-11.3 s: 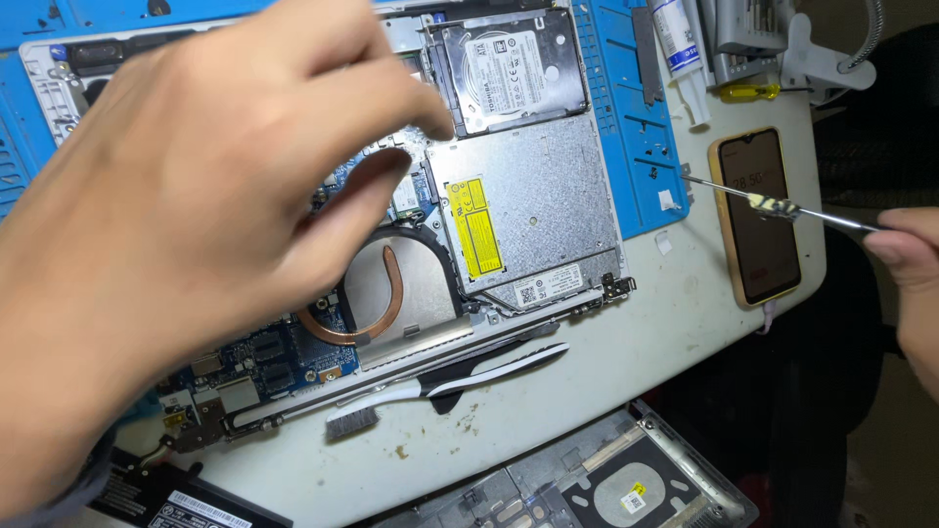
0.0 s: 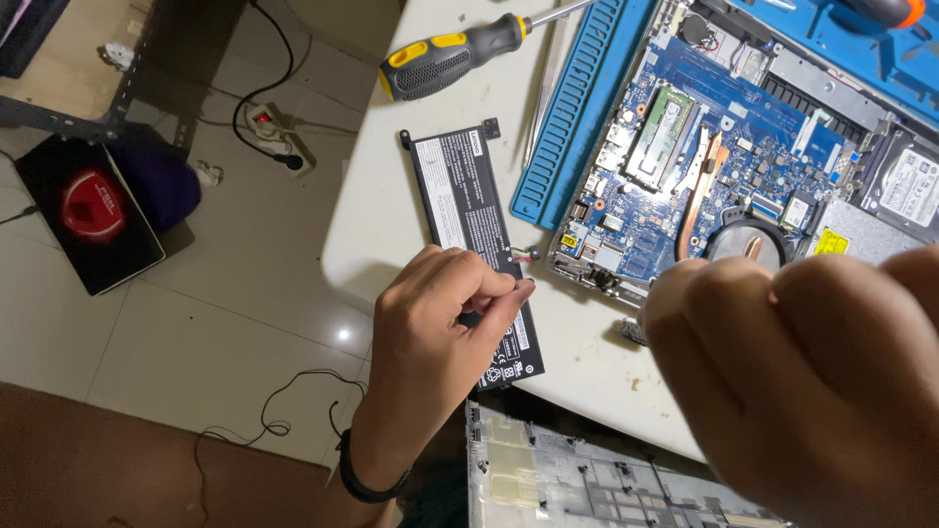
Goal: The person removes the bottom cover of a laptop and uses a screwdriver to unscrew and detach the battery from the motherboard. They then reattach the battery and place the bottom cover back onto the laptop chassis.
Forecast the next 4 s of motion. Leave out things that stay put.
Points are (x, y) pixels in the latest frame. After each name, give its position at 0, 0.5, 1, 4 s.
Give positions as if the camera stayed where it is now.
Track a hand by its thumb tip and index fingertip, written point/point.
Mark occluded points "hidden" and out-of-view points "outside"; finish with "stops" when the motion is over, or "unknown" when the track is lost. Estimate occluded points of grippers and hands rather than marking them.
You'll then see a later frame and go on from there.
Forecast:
thin precision screwdriver with black handle and blue cap: hidden hidden (747, 306) (756, 258)
left hand: (529, 289)/(496, 309) (531, 286)/(501, 311) (523, 282)/(495, 305) (579, 285)/(580, 252)

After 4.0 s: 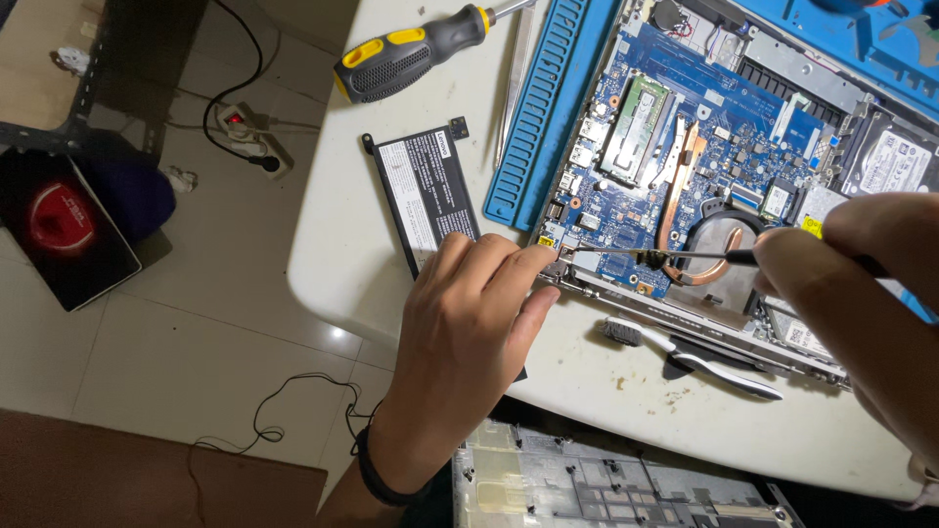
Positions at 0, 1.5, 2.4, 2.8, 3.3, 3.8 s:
thin precision screwdriver with black handle and blue cap: (731, 257) outside outside outside outside outside
left hand: (551, 291)/(549, 258) (869, 422)/(859, 416) (744, 423)/(715, 413) outside outside outside
right hand: (785, 291)/(795, 264) outside outside outside outside outside

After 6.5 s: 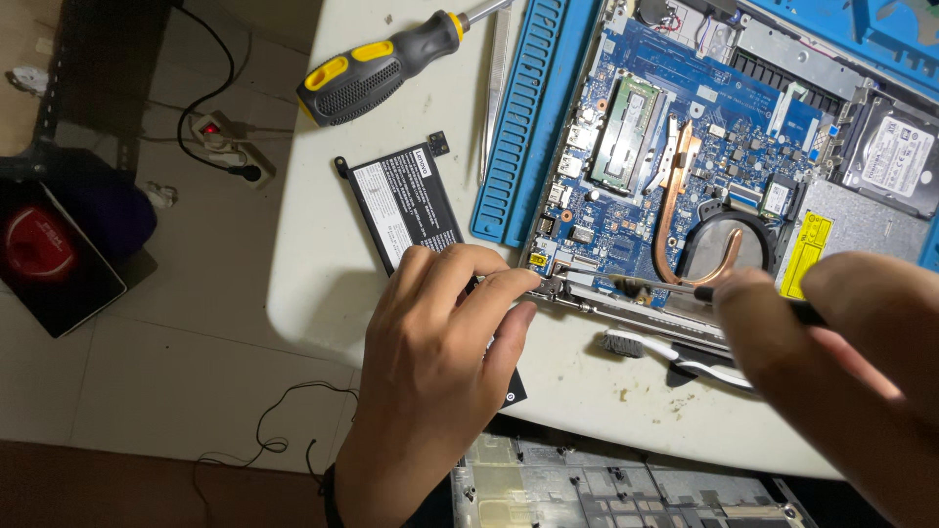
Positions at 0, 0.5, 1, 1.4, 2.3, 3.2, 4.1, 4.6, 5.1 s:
thin precision screwdriver with black handle and blue cap: hidden hidden (687, 286) (706, 276) (742, 258) (620, 301) (690, 386) (629, 364) (644, 371)
left hand: (522, 301)/(531, 283) (523, 304)/(535, 282) outside/(501, 482) outside outside (581, 326)/(594, 295) (591, 311)/(596, 296) (567, 328)/(573, 310) (561, 309)/(566, 300)

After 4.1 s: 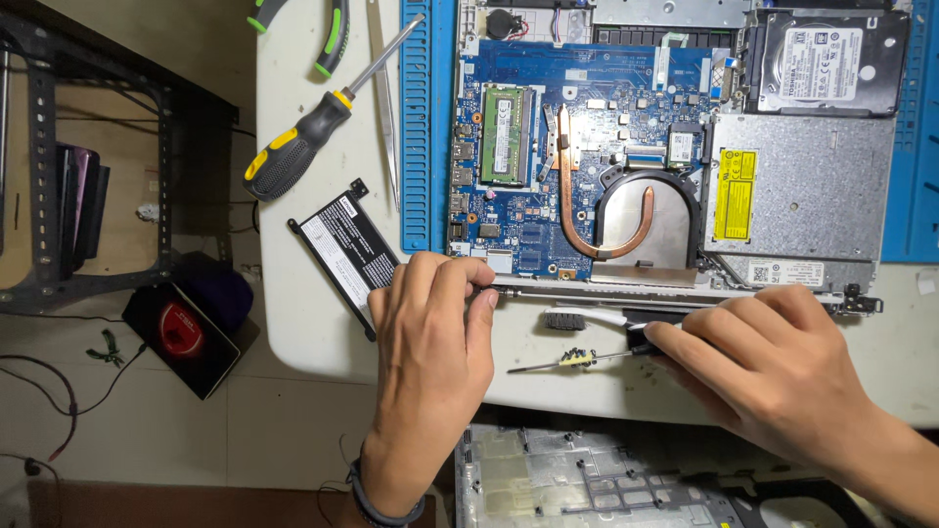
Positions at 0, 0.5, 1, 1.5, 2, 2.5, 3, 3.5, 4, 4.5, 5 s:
thin precision screwdriver with black handle and blue cap: (635, 351) (536, 338) (558, 342) (579, 346) (667, 350) (667, 350) (667, 350) (541, 340) (596, 300) (585, 304) (582, 300)
left hand: (489, 297)/(487, 283) (466, 316)/(461, 299) (439, 301)/(440, 293) (444, 299)/(444, 291) (498, 339)/(493, 285) (443, 350)/(446, 298) (478, 331)/(490, 295) (464, 322)/(476, 286) (445, 322)/(463, 288) stops
right hand: (665, 353)/(659, 330) (534, 337)/(543, 318) (469, 278)/(496, 290) (572, 352)/(564, 338) (550, 392)/(516, 298) (542, 379)/(494, 283) (516, 364)/(471, 301) (541, 345)/(549, 328) (605, 304)/(560, 284) (587, 304)/(547, 286) (617, 290)/(558, 285)

